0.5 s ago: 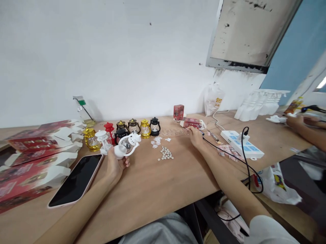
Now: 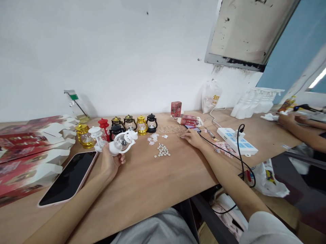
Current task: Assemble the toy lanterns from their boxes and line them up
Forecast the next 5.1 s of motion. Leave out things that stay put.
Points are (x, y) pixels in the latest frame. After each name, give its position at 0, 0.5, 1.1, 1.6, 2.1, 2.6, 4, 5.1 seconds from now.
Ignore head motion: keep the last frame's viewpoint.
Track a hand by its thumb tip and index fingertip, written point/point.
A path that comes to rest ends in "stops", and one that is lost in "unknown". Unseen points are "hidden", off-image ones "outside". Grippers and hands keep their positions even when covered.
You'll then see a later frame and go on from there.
white toy lantern: (123, 142) (128, 154) (139, 155) (140, 162) (139, 157) (134, 155) (141, 154) (143, 151)
left hand: (110, 143)/(120, 144) (127, 145)/(127, 142) (146, 159)/(147, 147) (148, 166)/(145, 151) (147, 162)/(143, 148) (140, 160)/(138, 146) (148, 159)/(147, 146) (145, 153)/(146, 144)
right hand: (183, 136)/(181, 138) (186, 133)/(186, 131) (150, 155)/(152, 152) (142, 161)/(145, 158) (164, 132)/(164, 135) (171, 132)/(167, 132) (151, 146)/(154, 144) (148, 154)/(143, 146)

